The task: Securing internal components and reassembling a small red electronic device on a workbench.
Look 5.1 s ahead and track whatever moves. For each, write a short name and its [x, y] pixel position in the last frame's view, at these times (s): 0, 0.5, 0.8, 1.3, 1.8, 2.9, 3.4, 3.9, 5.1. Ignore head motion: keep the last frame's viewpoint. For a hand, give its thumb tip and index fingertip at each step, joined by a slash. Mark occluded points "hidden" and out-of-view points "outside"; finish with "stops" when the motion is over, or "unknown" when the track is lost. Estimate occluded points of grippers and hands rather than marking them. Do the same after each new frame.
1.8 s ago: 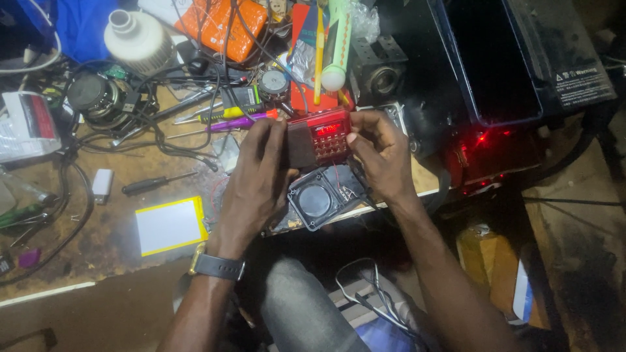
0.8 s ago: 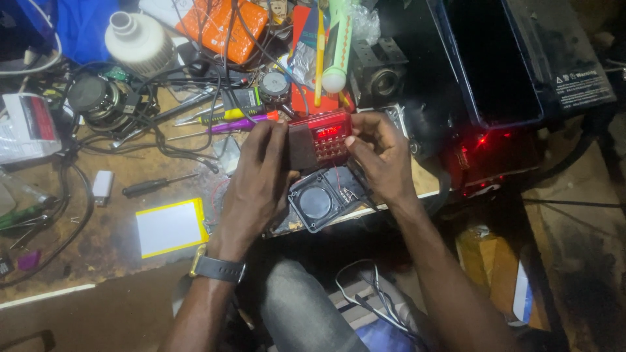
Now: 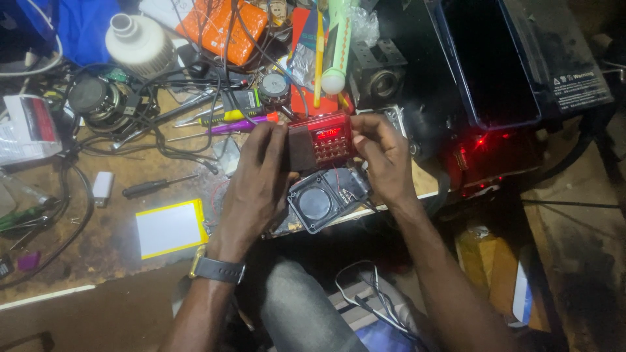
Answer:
right hand: [352, 136]/[347, 120] [345, 142]/[346, 120] [350, 136]/[346, 119] [344, 145]/[348, 119] [317, 162]/[350, 121] [315, 157]/[349, 123] [344, 144]/[353, 124] [344, 151]/[352, 134] [346, 158]/[356, 134]

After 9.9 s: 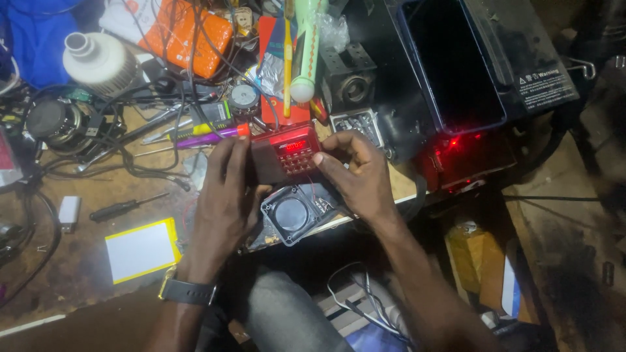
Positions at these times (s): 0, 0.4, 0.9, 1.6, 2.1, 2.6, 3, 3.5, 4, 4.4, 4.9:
right hand: [314, 159]/[323, 144] [311, 158]/[318, 144] [319, 146]/[321, 138] [312, 155]/[322, 142] [306, 155]/[313, 144] [319, 152]/[320, 144] [311, 151]/[312, 146] [318, 145]/[320, 141] [316, 147]/[318, 141] [296, 164]/[326, 144] [299, 158]/[317, 143]

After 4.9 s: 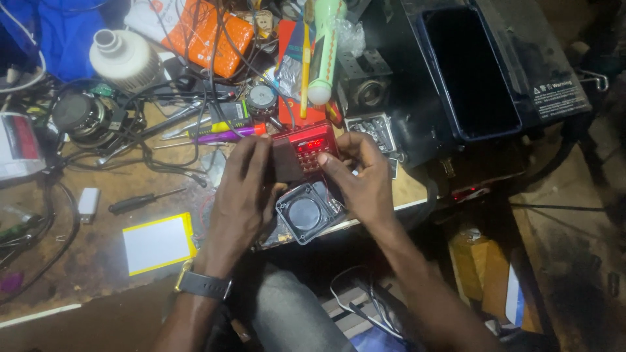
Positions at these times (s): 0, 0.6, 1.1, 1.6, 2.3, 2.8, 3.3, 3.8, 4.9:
right hand: [317, 158]/[334, 145] [315, 158]/[326, 147] [333, 148]/[329, 144] [338, 147]/[335, 143] [299, 160]/[341, 141] stops

